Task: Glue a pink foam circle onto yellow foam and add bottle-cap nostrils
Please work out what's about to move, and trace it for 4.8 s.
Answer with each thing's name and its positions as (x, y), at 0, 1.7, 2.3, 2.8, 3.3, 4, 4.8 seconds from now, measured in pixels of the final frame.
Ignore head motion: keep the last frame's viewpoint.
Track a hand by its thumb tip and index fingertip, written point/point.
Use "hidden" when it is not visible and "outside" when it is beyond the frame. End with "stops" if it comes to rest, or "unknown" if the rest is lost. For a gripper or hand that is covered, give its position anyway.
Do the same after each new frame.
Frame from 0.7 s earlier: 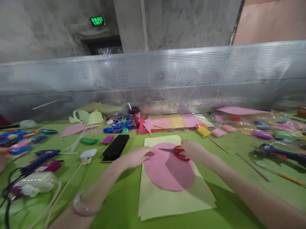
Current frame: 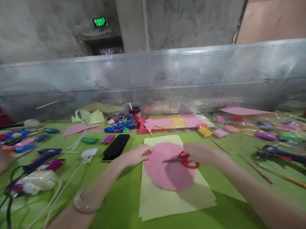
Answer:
red-handled scissors: (183, 160) (194, 138) stops
blue hot glue gun: (45, 157) (89, 76) (237, 160) (217, 194) (193, 197) (179, 194) (189, 200)
left hand: (150, 157)/(153, 153) (107, 108)/(100, 109) (180, 178)/(177, 173) (172, 182)/(171, 183) (165, 182)/(166, 181) (161, 179)/(165, 182) (163, 182)/(164, 183)
right hand: (187, 158)/(190, 160) (169, 136)/(160, 130) (218, 174)/(211, 162) (209, 208)/(208, 205) (189, 209)/(189, 208) (177, 204)/(178, 206) (186, 211)/(190, 216)

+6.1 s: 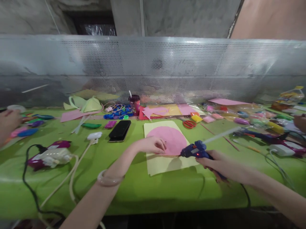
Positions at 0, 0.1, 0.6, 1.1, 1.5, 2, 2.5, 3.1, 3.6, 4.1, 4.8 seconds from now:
blue hot glue gun: (198, 151) (194, 148) (193, 143) (224, 139) (214, 141) stops
left hand: (164, 154)/(165, 154) (164, 154)/(165, 155) (165, 154)/(165, 155) (162, 149)/(165, 149) (161, 152)/(161, 152) (161, 155)/(161, 156) (160, 154)/(160, 155) (164, 157)/(166, 159) (166, 156)/(173, 159) (171, 156)/(175, 159) (169, 156)/(169, 157)
right hand: (197, 160)/(203, 164) (194, 156)/(202, 160) (198, 148)/(209, 154) (216, 142)/(216, 149) (210, 143)/(207, 149) (208, 143)/(207, 150) stops

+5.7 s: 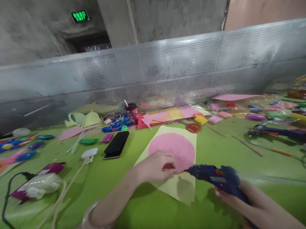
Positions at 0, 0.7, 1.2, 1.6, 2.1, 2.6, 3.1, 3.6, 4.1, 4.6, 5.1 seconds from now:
blue hot glue gun: (221, 179) (205, 178) (207, 178) (212, 177) (213, 168) (185, 154) (213, 127) (227, 146) (226, 147) stops
left hand: (180, 172)/(175, 173) (175, 171)/(175, 173) (175, 170)/(176, 173) (175, 171)/(174, 174) (176, 171)/(174, 175) (174, 173)/(176, 174) (174, 172)/(177, 174) (179, 174)/(181, 177) (182, 169)/(185, 165) (178, 172)/(184, 172) (179, 172)/(187, 172)
right hand: (216, 190)/(216, 185) (201, 191)/(203, 188) (203, 189)/(204, 185) (208, 190)/(208, 187) (213, 185)/(216, 187) (196, 169)/(209, 169) (209, 143)/(215, 142) (217, 151)/(219, 157) (217, 152)/(220, 159) stops

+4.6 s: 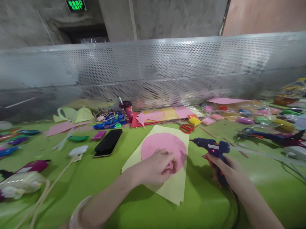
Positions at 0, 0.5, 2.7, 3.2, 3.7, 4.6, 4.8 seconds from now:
red-handled scissors: (185, 128) (185, 128) (184, 129) (173, 139) (158, 152) (161, 165) (179, 142)
blue hot glue gun: (216, 149) (214, 150) (20, 162) stops
left hand: (169, 172)/(175, 171) (170, 171)/(177, 172) (150, 126)/(151, 122) (144, 131)/(147, 125) (141, 138)/(152, 129) stops
right hand: (205, 153)/(209, 162) (205, 153)/(208, 162) (181, 126)/(183, 122) unknown

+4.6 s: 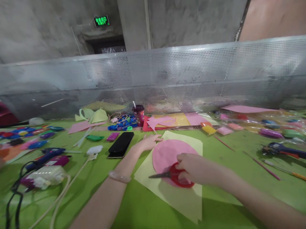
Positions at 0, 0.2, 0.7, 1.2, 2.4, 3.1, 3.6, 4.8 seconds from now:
red-handled scissors: (174, 175) (193, 152) (180, 163) (170, 161) (166, 169) (165, 167) (169, 164) (200, 137)
pink foam circle: (175, 162) (175, 162) (175, 162) (175, 162) (175, 162) (175, 162) (175, 162) (170, 179)
pale yellow foam sheet: (173, 172) (173, 172) (173, 172) (173, 172) (173, 172) (173, 172) (173, 172) (168, 186)
left hand: (153, 144)/(162, 136) (154, 143)/(163, 137) (158, 143)/(163, 137) (159, 143)/(164, 137) (166, 146)/(166, 141) (166, 147)/(166, 141) (166, 146)/(165, 141) (166, 147)/(168, 141)
right hand: (184, 170)/(187, 175) (197, 152)/(201, 156) (183, 163)/(187, 165) (175, 167)/(176, 163) (172, 175)/(172, 169) (169, 174)/(173, 168) (172, 173)/(176, 168) (202, 138)/(205, 139)

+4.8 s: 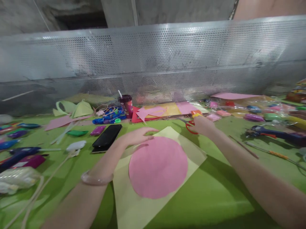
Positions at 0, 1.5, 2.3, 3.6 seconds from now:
pale yellow foam sheet: (155, 175) (164, 167) stops
small yellow packet: (197, 114) (197, 114) (197, 114) (159, 128)
left hand: (155, 137)/(158, 131) (160, 128)/(155, 115) (166, 137)/(160, 123) (161, 132)/(158, 124)
right hand: (193, 126)/(196, 126) (156, 152)/(154, 138) (181, 121)/(181, 116) unknown

